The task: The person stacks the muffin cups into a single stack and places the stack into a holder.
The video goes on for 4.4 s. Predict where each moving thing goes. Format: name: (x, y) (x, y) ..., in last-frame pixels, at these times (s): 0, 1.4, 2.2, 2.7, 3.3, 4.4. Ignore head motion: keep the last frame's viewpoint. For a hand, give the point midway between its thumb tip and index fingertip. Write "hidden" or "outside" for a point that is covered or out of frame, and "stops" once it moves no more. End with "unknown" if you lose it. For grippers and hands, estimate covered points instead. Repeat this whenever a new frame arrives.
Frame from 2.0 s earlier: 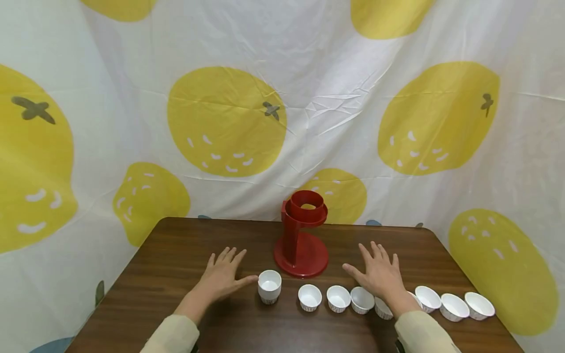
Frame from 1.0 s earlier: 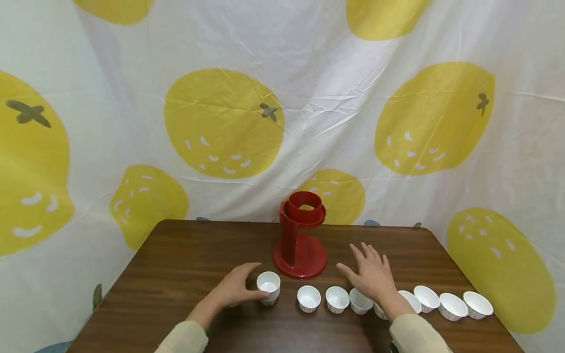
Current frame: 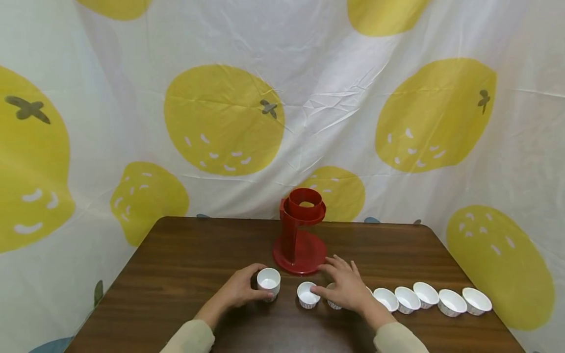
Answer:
white paper muffin cup: (307, 295) (304, 281) (293, 271) (281, 266) (271, 270) (269, 278)
right hand: (315, 271) (306, 276) (294, 267) (284, 263) (273, 266) (270, 273)

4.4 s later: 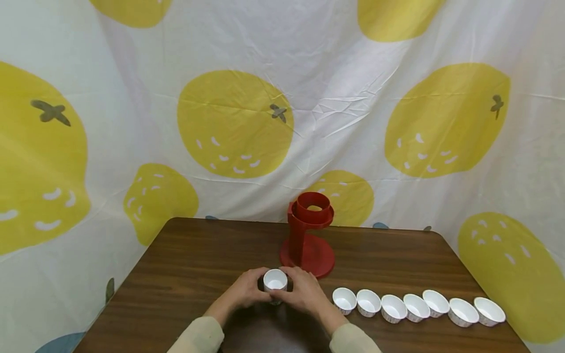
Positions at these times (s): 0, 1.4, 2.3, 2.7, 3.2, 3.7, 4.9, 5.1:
white paper muffin cup: (344, 300) (344, 300) (344, 300) (344, 300) (344, 301) (340, 295) (303, 273) (298, 271)
right hand: (277, 275) (297, 272) (327, 265) (344, 279) (343, 291) (337, 285) (303, 265) (297, 263)

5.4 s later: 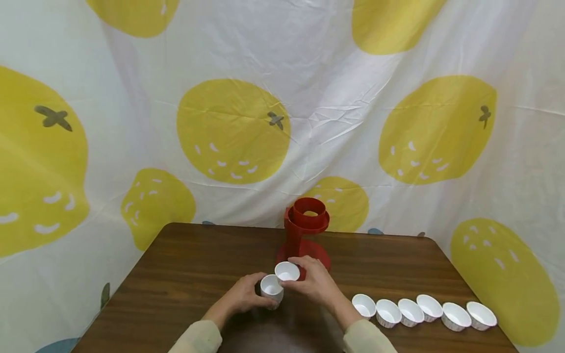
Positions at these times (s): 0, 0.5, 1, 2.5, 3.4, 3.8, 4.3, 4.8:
white paper muffin cup: (287, 273) (277, 273) (272, 277) (273, 285) stops
right hand: (287, 266) (279, 268) (275, 271) (283, 278) (300, 277) (310, 276) (326, 272) (349, 272)

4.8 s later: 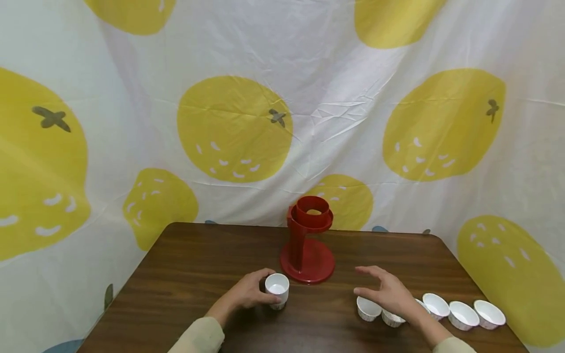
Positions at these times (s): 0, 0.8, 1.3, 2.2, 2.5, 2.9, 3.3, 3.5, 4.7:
white paper muffin cup: (368, 308) (368, 308) (368, 308) (368, 304) (368, 303) (364, 299) (360, 297) (357, 296) (331, 289)
right hand: (354, 272) (368, 291) (367, 295) (364, 295) (365, 295) (361, 291) (358, 288) (355, 286) (330, 282)

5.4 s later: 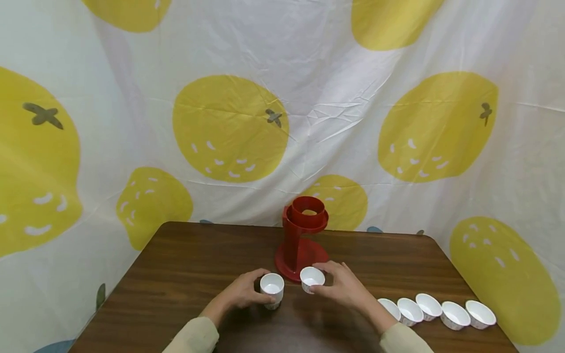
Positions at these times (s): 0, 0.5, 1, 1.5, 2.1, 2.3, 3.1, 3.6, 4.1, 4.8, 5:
white paper muffin cup: (312, 278) (304, 270) (293, 262) (282, 264) (275, 270) (275, 272) (273, 277) (271, 281) stops
right hand: (313, 272) (305, 263) (295, 256) (285, 259) (277, 265) (278, 266) (276, 271) (275, 274) (278, 274) (282, 273) (284, 273)

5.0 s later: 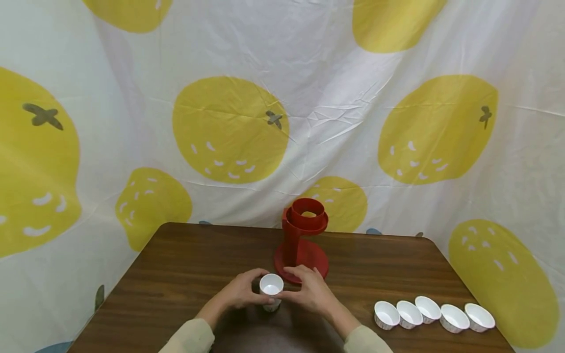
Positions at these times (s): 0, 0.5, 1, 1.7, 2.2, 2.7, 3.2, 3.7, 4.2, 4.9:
white paper muffin cup: (387, 315) (387, 315) (387, 315) (387, 315) (387, 315) (387, 315) (387, 315) (386, 314) (382, 308) (370, 302)
right hand: (283, 275) (290, 275) (304, 276) (336, 275) (362, 277) (379, 286) (385, 296) (381, 303) (378, 298) (367, 291)

